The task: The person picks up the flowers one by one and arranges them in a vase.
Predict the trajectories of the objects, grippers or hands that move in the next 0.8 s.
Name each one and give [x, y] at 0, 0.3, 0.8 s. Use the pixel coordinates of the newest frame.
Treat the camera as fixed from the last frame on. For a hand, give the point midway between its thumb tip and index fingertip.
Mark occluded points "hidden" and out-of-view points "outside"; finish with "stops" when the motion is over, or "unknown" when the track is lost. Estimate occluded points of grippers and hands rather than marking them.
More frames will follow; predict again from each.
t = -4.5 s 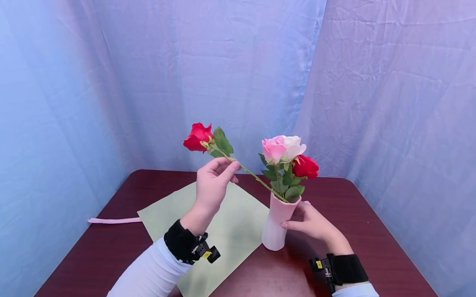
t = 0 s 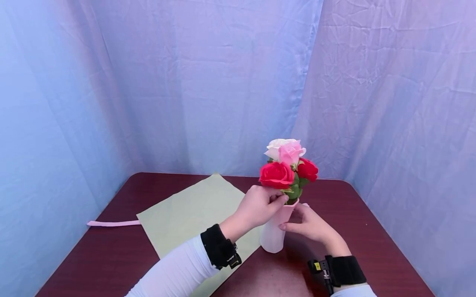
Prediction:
right hand: [281, 214] [280, 215] [293, 207]

